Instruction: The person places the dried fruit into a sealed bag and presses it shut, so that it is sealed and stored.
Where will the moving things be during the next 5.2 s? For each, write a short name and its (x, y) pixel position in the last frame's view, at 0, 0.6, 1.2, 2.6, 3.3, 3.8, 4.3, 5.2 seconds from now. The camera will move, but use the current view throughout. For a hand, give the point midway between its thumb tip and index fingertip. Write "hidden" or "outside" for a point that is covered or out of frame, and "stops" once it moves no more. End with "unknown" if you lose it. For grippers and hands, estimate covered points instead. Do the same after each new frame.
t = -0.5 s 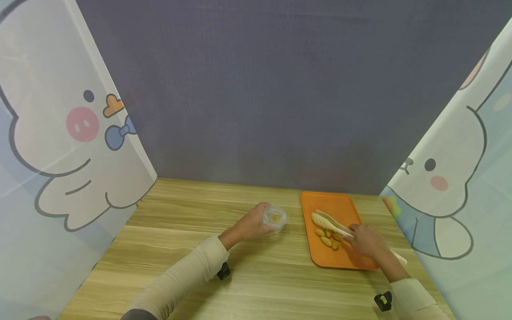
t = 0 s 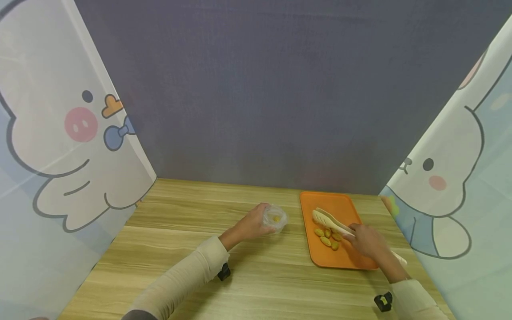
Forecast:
cream plastic tongs: (349, 233) (348, 230) (342, 227) (319, 224) (312, 226) (317, 225) (327, 225) (352, 232)
yellow dried fruit: (318, 215) (317, 211) (310, 207) (287, 207) (277, 218) hidden hidden hidden
right hand: (349, 239) (348, 237) (342, 232) (318, 230) (312, 230) (317, 229) (328, 228) (352, 236)

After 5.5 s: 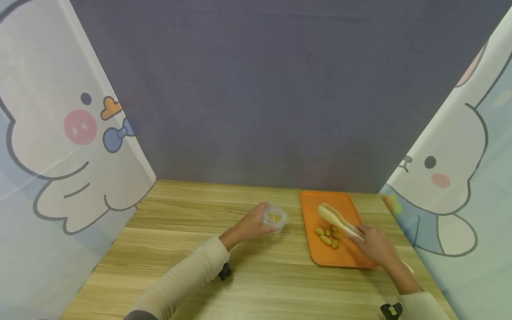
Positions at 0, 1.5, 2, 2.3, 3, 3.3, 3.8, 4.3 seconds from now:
cream plastic tongs: (356, 234) (365, 244) (364, 244) (364, 242) (361, 239) (357, 236) (350, 233) (340, 229)
yellow dried fruit: (334, 228) (334, 228) (333, 222) (332, 219) (329, 215) (325, 213) (318, 210) (309, 209)
right hand: (355, 237) (364, 247) (364, 247) (363, 246) (361, 242) (357, 241) (350, 238) (340, 235)

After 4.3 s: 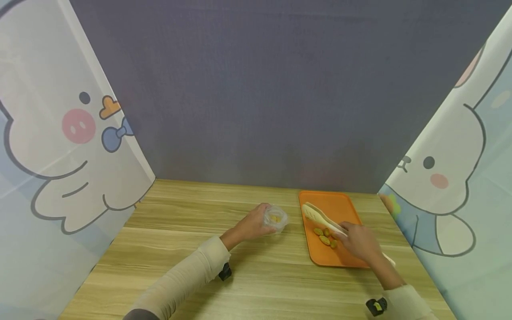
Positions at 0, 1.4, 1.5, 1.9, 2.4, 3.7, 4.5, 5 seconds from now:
cream plastic tongs: (339, 229) (311, 224) (311, 224) (309, 224) (316, 221) (342, 233) (348, 240) (348, 242)
yellow dried fruit: (308, 209) (280, 207) (280, 208) (279, 216) stops
right hand: (339, 235) (311, 227) (310, 228) (309, 227) (315, 225) (343, 237) (347, 245) (347, 247)

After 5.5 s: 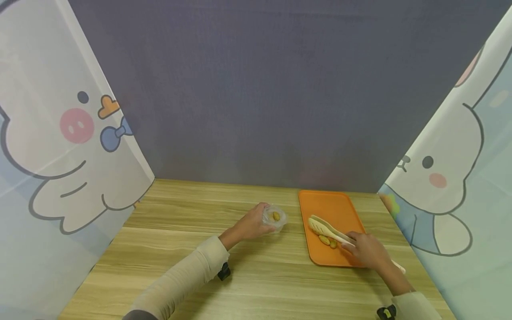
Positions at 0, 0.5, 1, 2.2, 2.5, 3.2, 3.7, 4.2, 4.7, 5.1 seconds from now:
cream plastic tongs: (347, 241) (347, 241) (347, 240) (344, 230) (338, 227) (322, 220) (311, 218) (306, 218) (308, 217) (317, 220)
yellow dried fruit: (316, 229) (315, 227) (315, 224) (313, 211) (307, 208) (291, 202) (279, 201) (278, 213) stops
right hand: (346, 247) (346, 247) (345, 245) (344, 235) (339, 231) (321, 224) (310, 222) (306, 223) (308, 223) (317, 225)

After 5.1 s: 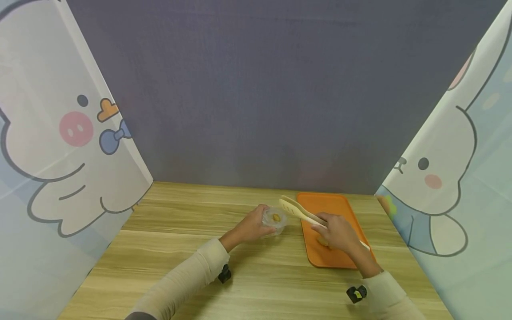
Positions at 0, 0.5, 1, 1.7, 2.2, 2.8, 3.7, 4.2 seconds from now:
cream plastic tongs: (315, 221) (330, 227) (341, 234) (350, 242) (351, 243) (351, 243) (351, 242) (348, 238)
yellow dried fruit: (324, 233) (324, 233) (324, 233) (324, 233) (322, 230) (321, 227) (320, 223) (317, 218)
right hand: (314, 226) (329, 232) (342, 239) (349, 247) (351, 249) (351, 249) (351, 248) (349, 243)

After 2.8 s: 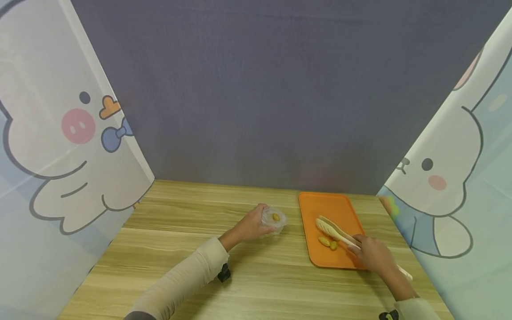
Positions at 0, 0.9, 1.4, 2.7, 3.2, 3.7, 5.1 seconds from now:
cream plastic tongs: (354, 244) (353, 243) (351, 238) (334, 229) (325, 225) (319, 222) (304, 222)
yellow dried fruit: (323, 227) (322, 223) (319, 218) (304, 209) (296, 206) (288, 203) (279, 217)
right hand: (354, 249) (353, 248) (351, 243) (334, 233) (326, 229) (318, 226) (305, 225)

